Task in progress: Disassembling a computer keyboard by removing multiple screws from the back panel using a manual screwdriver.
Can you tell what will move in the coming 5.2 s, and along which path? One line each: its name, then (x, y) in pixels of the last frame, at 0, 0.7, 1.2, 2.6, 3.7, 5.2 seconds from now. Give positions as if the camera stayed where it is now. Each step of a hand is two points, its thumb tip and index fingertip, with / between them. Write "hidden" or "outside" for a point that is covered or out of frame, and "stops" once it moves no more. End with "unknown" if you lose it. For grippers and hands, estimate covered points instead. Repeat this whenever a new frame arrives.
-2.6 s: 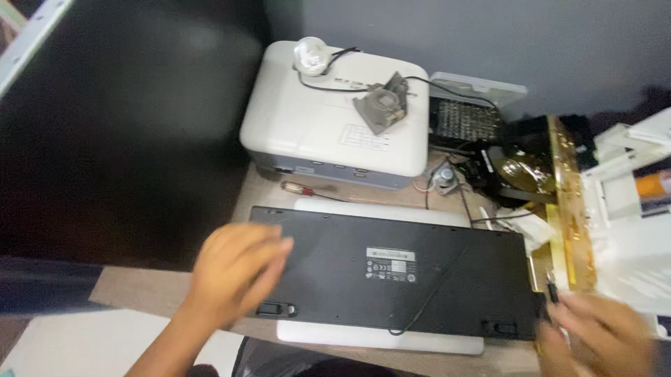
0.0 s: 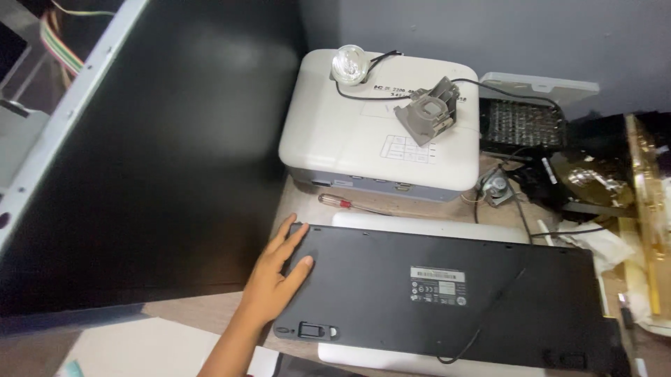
screwdriver with clear and red handle: (346, 204) (343, 205) (337, 210) (534, 314) (645, 254) (459, 163)
left hand: (307, 260)/(305, 225) (336, 211)/(339, 201) (329, 212)/(330, 209) outside (339, 231)/(349, 218) (348, 241)/(351, 234)

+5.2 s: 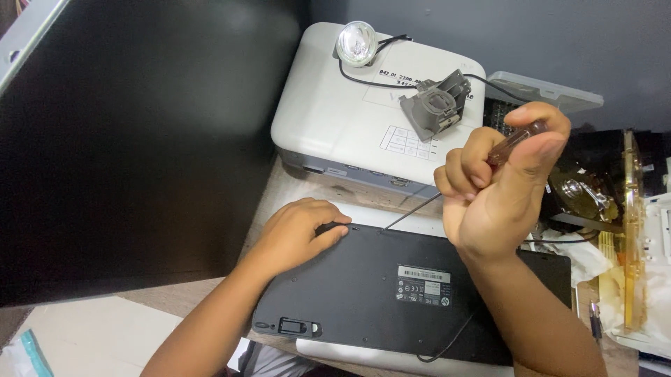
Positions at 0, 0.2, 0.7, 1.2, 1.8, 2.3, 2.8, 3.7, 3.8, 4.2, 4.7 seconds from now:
screwdriver with clear and red handle: (493, 160) (491, 163) (462, 183) (422, 204) (458, 203) (472, 220) (464, 205) (468, 196) (469, 194) (473, 188) (482, 192)
left hand: (344, 230)/(347, 223) (343, 231)/(346, 224) (344, 232)/(346, 224) (343, 230)/(347, 225) (383, 232)/(400, 208) (469, 243)/(468, 237) (450, 216)/(463, 214) (460, 223)/(456, 204) (456, 217)/(463, 200) (455, 215)/(461, 194) (374, 229)/(362, 223)
right hand: (557, 144)/(512, 130) (555, 146)/(509, 131) (508, 162)/(492, 128) (458, 190)/(449, 204) (490, 159)/(452, 180) (495, 233)/(477, 199) (495, 209)/(506, 151) (486, 197)/(502, 146) (492, 194)/(506, 140) (475, 195)/(492, 137) (484, 191)/(508, 131)

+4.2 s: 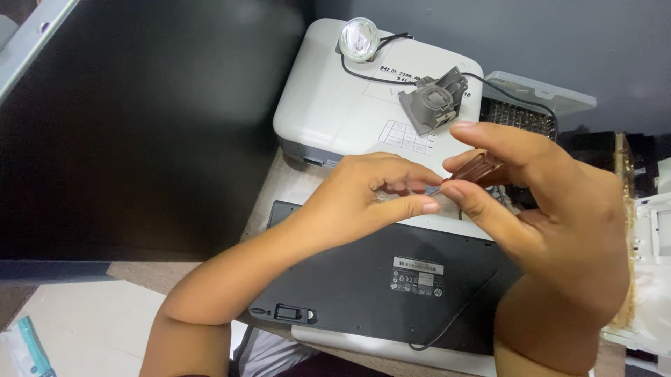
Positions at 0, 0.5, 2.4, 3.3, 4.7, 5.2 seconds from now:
screwdriver with clear and red handle: (451, 180) (457, 183) outside (459, 212) hidden hidden
left hand: (434, 206)/(441, 187) (363, 223)/(352, 217) (421, 196)/(429, 195) (415, 221)/(422, 213) (399, 226)/(400, 222) (277, 285)/(283, 266)
right hand: (451, 186)/(467, 131) (459, 183)/(482, 126) outside (467, 221)/(465, 212) unknown

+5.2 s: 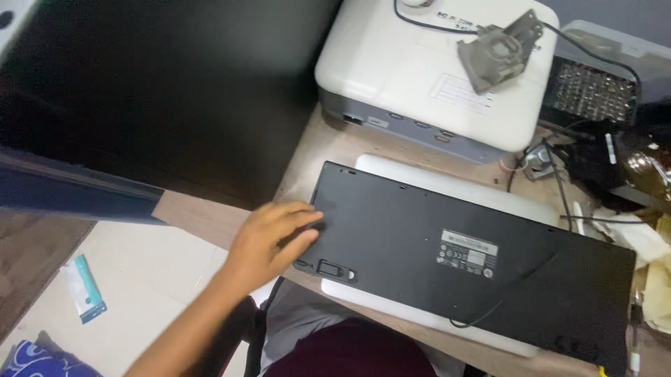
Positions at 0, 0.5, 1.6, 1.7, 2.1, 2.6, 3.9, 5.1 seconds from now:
screwdriver with clear and red handle: hidden (527, 206) (311, 169) (302, 176) (324, 196) (343, 212) hidden hidden
left hand: (317, 233)/(324, 215) (331, 293)/(309, 198) (330, 289)/(309, 197) (331, 291)/(310, 197) (320, 230)/(343, 218) (342, 222)/(350, 223) (335, 230)/(304, 237) (335, 233)/(331, 241)

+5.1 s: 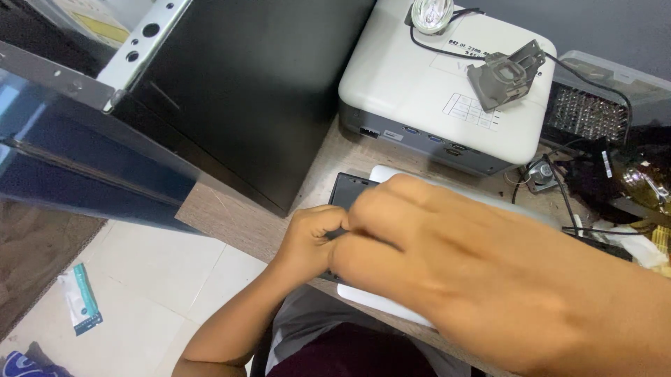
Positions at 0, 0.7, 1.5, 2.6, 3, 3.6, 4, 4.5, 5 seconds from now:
screwdriver with clear and red handle: hidden hidden (382, 218) (369, 189) (415, 212) outside (601, 220) (586, 215) (626, 236)
left hand: (355, 235)/(351, 242) (360, 235)/(368, 232) (359, 233)/(344, 238) (361, 231)/(364, 229) (372, 237)/(371, 220) (355, 283)/(357, 221) (357, 281)/(357, 221) (356, 281)/(356, 221) (499, 218)/(520, 209)
right hand: (405, 272)/(370, 284) (386, 254)/(372, 226) (351, 243)/(369, 202) (337, 190)/(357, 183) (440, 225)/(417, 198) outside (656, 215)/(658, 200) (636, 211)/(638, 193) outside

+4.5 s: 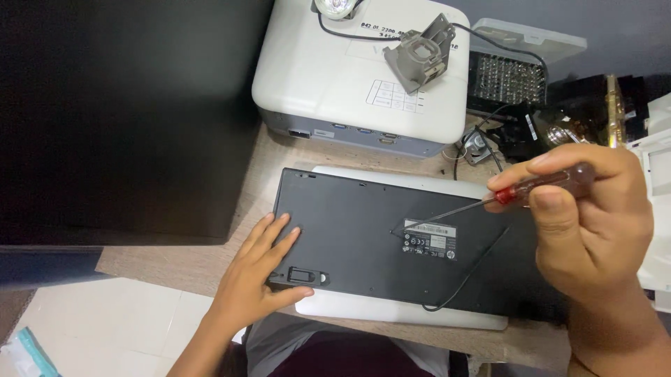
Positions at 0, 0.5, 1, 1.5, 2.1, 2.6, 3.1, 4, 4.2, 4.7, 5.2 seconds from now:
screwdriver with clear and red handle: (505, 196) (543, 214) (517, 208) (513, 206) (487, 206) (477, 221) (482, 234) (482, 219) (486, 215) (493, 209) (544, 206)
left hand: (310, 294)/(299, 232) (422, 216)/(443, 200) (428, 208)/(447, 202) (426, 208)/(441, 204) (428, 233)/(451, 232) (420, 245)/(429, 239) (428, 248)/(446, 246) (430, 249)/(437, 233) (431, 234)/(446, 230) (432, 232)/(449, 223) (432, 205)/(446, 191)
right hand: (547, 187)/(549, 165) (598, 210)/(591, 183) (560, 206)/(563, 183) (555, 201)/(559, 179) (490, 205)/(566, 168) (478, 231)/(524, 201) (523, 254)/(523, 207) (515, 221)/(551, 206) (524, 222)/(577, 183) (510, 212)/(565, 168) (582, 203)/(631, 168)

